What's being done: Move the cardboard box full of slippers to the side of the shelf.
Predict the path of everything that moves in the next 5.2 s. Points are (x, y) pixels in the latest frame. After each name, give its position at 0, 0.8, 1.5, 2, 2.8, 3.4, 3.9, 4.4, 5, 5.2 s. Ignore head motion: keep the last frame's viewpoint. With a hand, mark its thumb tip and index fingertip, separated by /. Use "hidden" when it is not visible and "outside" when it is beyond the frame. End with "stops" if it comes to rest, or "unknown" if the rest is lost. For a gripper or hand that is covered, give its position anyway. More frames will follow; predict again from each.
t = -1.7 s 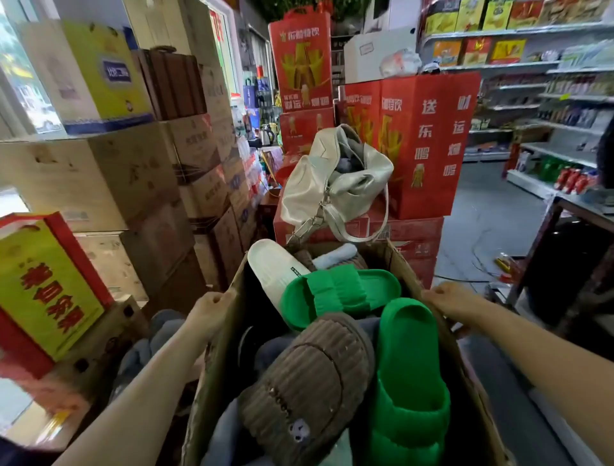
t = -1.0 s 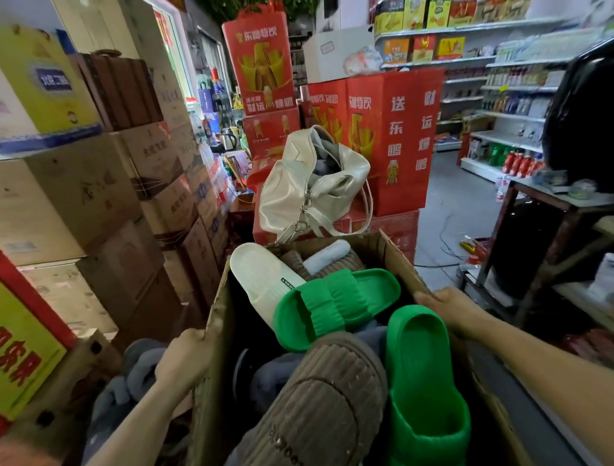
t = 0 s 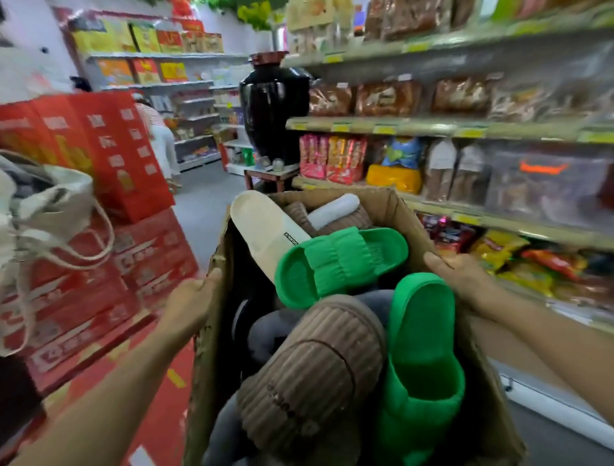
deep cardboard box with green, white and brown slippers: (341, 341) outside outside hidden hidden hidden hidden hidden hidden hidden
left hand: (219, 267)/(212, 309) outside outside unknown

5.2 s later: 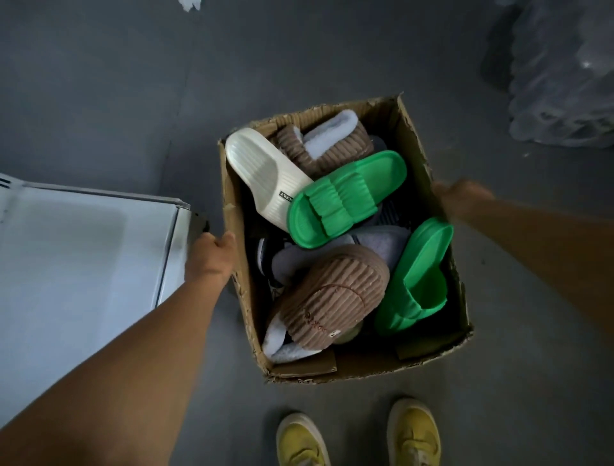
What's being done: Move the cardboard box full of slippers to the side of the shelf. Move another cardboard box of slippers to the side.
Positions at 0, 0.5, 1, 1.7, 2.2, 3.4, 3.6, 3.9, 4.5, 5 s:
left hand: (227, 228)/(224, 249) (178, 205)/(183, 215) unknown
right hand: (433, 183)/(447, 202) (481, 114)/(446, 170) unknown

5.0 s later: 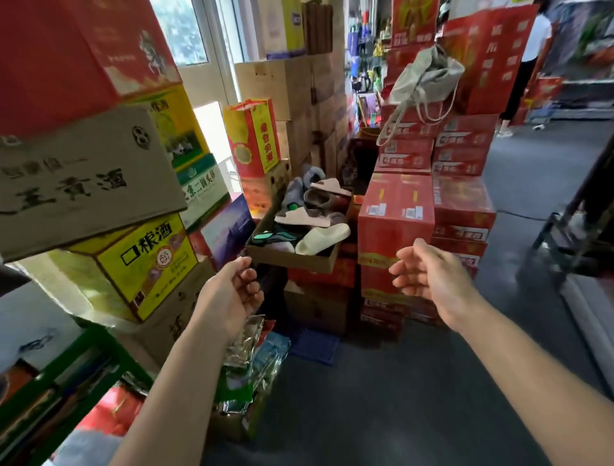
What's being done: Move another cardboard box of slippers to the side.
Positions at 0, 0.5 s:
left hand: (247, 261)/(253, 261) (259, 194)/(264, 195)
right hand: (416, 241)/(396, 259) (361, 181)/(350, 194)

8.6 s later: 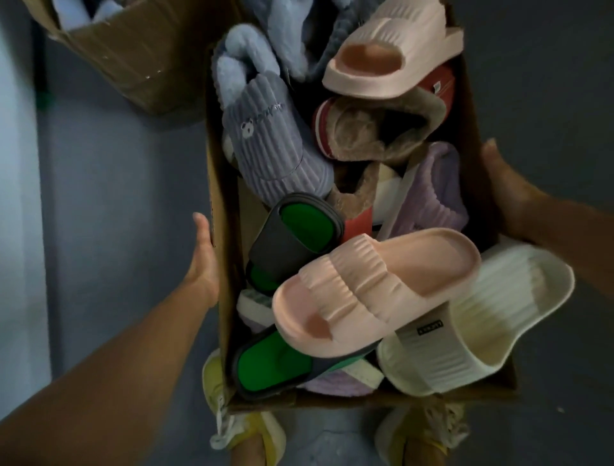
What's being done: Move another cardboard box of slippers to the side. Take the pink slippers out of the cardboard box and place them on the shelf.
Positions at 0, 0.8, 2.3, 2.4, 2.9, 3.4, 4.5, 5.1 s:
shallow cardboard box with assorted slippers: (350, 221) (337, 223) stops
pink slipper: (374, 290) (374, 290) (387, 273) (437, 261) (349, 304) (218, 283) (254, 218) (187, 237)
pink slipper: (393, 48) (393, 48) (393, 48) (393, 48) (393, 48) (393, 48) (372, 98) (232, 57)
left hand: (198, 204)/(224, 228) (218, 277)/(227, 272) (270, 318)/(276, 311) (259, 317)/(267, 312) (252, 328)/(251, 310) (197, 279)/(205, 266) (220, 179)/(234, 185) outside/(149, 201)
right hand: (485, 138)/(440, 164) (483, 159)/(448, 188) (381, 283)/(384, 285) (438, 264)/(437, 274) (351, 318)/(348, 328) (227, 289)/(196, 303) (388, 95)/(418, 80) (279, 110)/(290, 112)

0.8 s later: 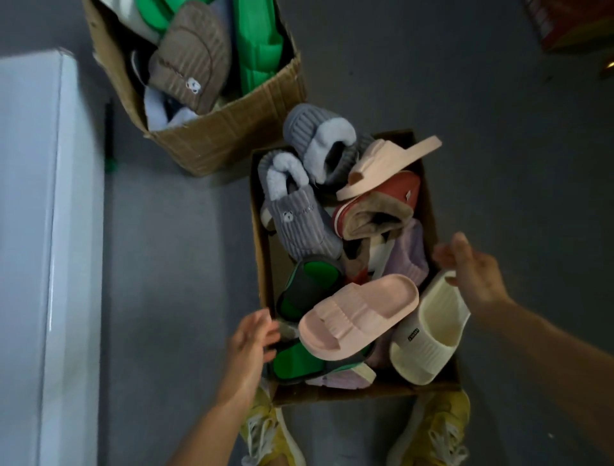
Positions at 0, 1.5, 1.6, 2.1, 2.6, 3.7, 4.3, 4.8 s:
pink slipper: (358, 315) (394, 316) (432, 309) (360, 346) (255, 326) (283, 263) (235, 301) hidden
pink slipper: (386, 165) (386, 165) (386, 165) (386, 165) (386, 165) (378, 182) (322, 224) hidden
left hand: (268, 317)/(272, 312) (306, 348)/(308, 343) (299, 348)/(303, 344) (300, 355)/(294, 342) (274, 322)/(266, 310) (276, 248)/(277, 246) (221, 291)/(245, 271) unknown
right hand: (458, 234)/(435, 251) (389, 321)/(391, 323) (429, 308)/(429, 316) (369, 348)/(367, 356) (287, 327)/(262, 337) (389, 180)/(410, 167) (337, 236)/(340, 232) unknown

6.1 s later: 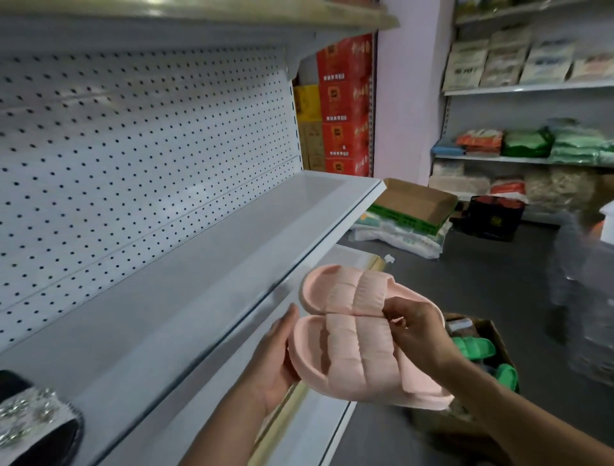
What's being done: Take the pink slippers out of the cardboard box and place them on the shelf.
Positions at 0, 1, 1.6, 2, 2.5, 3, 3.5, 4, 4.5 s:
pink slipper: (365, 360) (305, 230) (306, 235) (307, 223) (353, 173) (355, 165) (353, 169) (348, 173) (354, 166)
pink slipper: (363, 294) (266, 214) (274, 216) (270, 221) (292, 195) (327, 178) (338, 180) (345, 175) (341, 177)
left hand: (301, 308)/(318, 317) (269, 236)/(265, 240) (270, 237)/(269, 248) (253, 239)/(258, 246) (290, 217)/(296, 220) (340, 198)/(336, 198) (356, 190)/(349, 197) (360, 190)/(362, 195) (373, 202)/(378, 203)
right hand: (388, 326)/(369, 319) (298, 201)/(292, 199) (312, 209)/(306, 206) (311, 238)/(315, 261) (361, 191)/(360, 194) (377, 175)/(371, 175) (370, 174)/(366, 174) (367, 174)/(361, 176) (384, 189)/(377, 189)

